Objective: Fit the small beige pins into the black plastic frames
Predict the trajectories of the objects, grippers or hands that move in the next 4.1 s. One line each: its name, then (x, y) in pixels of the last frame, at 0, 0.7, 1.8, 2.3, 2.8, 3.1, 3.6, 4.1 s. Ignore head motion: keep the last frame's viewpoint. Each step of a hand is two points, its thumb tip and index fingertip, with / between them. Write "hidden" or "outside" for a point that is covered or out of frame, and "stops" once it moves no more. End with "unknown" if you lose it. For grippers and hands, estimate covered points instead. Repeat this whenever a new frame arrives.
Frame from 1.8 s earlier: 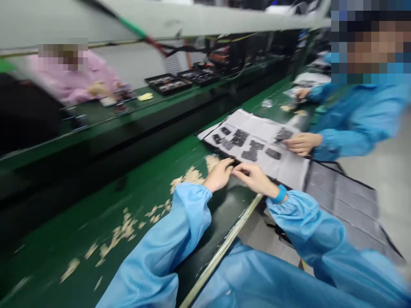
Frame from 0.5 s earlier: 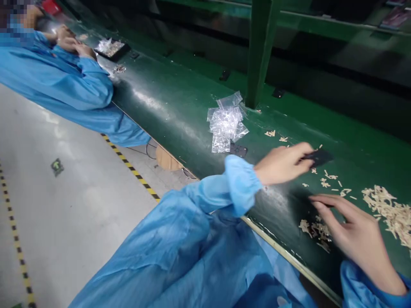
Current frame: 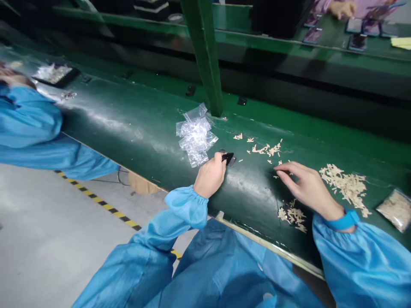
black plastic frame: (227, 158) (220, 144) (249, 176) (249, 169) (230, 155) (231, 153) (235, 153) (242, 165)
pile of beige pins: (345, 184) (345, 184) (345, 184) (345, 184) (345, 184) (347, 181) (363, 187) (361, 189)
left hand: (224, 164)/(223, 160) (221, 146)/(219, 145) (246, 179)/(249, 174) (250, 171)/(251, 167) (235, 159)/(234, 150) (235, 156)/(233, 150) (241, 155)/(237, 151) (248, 173)/(250, 175)
right hand: (279, 172)/(274, 171) (242, 162)/(237, 152) (302, 184)/(292, 180) (279, 205)/(265, 193) (250, 171)/(248, 157) (284, 170)/(289, 150) (405, 206)/(393, 182) (342, 217)/(338, 198)

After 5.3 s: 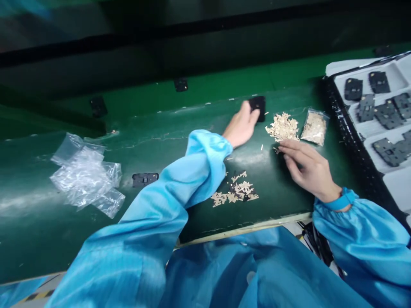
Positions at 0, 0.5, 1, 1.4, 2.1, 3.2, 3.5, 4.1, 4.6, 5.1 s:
black plastic frame: (256, 109) (213, 127) (209, 144) (221, 152) (225, 157) (218, 126) (218, 130) (223, 131) (216, 125) (220, 127)
small beige pin: hidden hidden (243, 175) (250, 180) (244, 175) (231, 133) stops
left hand: (254, 109)/(251, 106) (217, 121)/(216, 122) (211, 141)/(212, 142) (221, 151)/(223, 150) (230, 159)/(231, 158) (230, 132)/(222, 126) (230, 134)/(223, 128) (229, 134)/(224, 125) (226, 130)/(221, 124) (232, 135)/(227, 126)
right hand: (286, 162)/(277, 152) (256, 159)/(249, 150) (247, 176)/(245, 175) (249, 183)/(252, 179) (245, 177)/(245, 176) (233, 135)/(233, 138) (234, 135)/(232, 138) (235, 135)/(233, 138) (236, 135)/(236, 137) (235, 136)/(237, 138)

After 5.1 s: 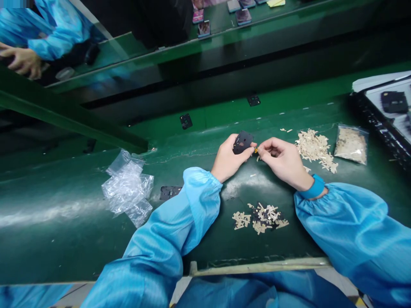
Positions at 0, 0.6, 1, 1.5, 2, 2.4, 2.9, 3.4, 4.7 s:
black plastic frame: (242, 143) (242, 142) (244, 143) (244, 145) (245, 147) (245, 144) (251, 149) stops
small beige pin: (256, 150) (255, 149) (256, 150) (261, 146) (260, 161) (262, 154) (260, 159) stops
left hand: (254, 150)/(249, 142) (254, 149)/(248, 143) (256, 151)/(249, 144) (257, 156)/(247, 138) (259, 163)/(250, 140) (251, 144)/(249, 141) (253, 152)/(247, 150) (255, 152)/(243, 152) (254, 149)/(244, 149)
right hand: (258, 152)/(259, 153) (260, 154)/(254, 152) (261, 152)/(257, 153) (264, 149)/(261, 149) (260, 162)/(264, 167) (264, 158)/(268, 157) (263, 162)/(268, 162) (261, 161)/(268, 163) (256, 156)/(265, 158)

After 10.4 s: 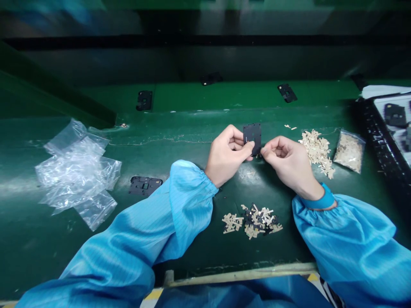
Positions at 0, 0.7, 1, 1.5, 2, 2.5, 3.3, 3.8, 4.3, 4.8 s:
black plastic frame: (252, 139) (248, 137) (245, 135) (239, 135) hidden hidden hidden hidden hidden hidden
black plastic frame: (212, 79) (212, 79) (212, 79) (222, 79) (245, 132) (253, 141) (255, 142) (256, 141) (258, 140) (259, 137)
small beige pin: (260, 152) (266, 147) (266, 145) (267, 142) (267, 138) (268, 150) (267, 151) (264, 153) (265, 148) (269, 151)
left hand: (256, 145)/(245, 143) (258, 141)/(239, 141) (254, 134)/(236, 139) (245, 131)/(232, 136) (248, 138)/(232, 137) (254, 146)/(242, 143) (254, 148)/(246, 143) (257, 147)/(246, 143) (258, 147)/(247, 142) (260, 143)/(249, 141)
right hand: (261, 153)/(265, 154) (273, 142)/(266, 150) (262, 102)/(260, 108) (234, 87)/(233, 92) (269, 133)/(265, 138) (270, 144)/(270, 151) (267, 149)/(269, 155) (263, 151)/(266, 158) (271, 145)/(268, 154) (276, 142)/(273, 154)

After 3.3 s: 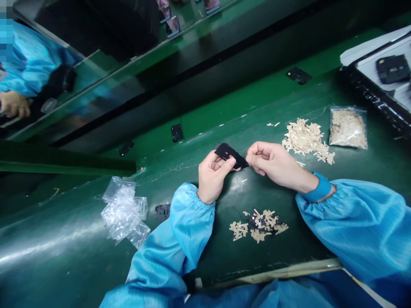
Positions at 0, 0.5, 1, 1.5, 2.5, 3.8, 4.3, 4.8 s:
black plastic frame: (231, 157) (231, 156) (231, 156) (228, 155) (230, 163) (237, 166) (236, 167) (233, 167)
left hand: (235, 160)/(231, 155) (236, 159)/(230, 156) (236, 159)/(230, 155) (235, 157)/(231, 154) (239, 161)/(239, 159) (243, 167)/(242, 163) stops

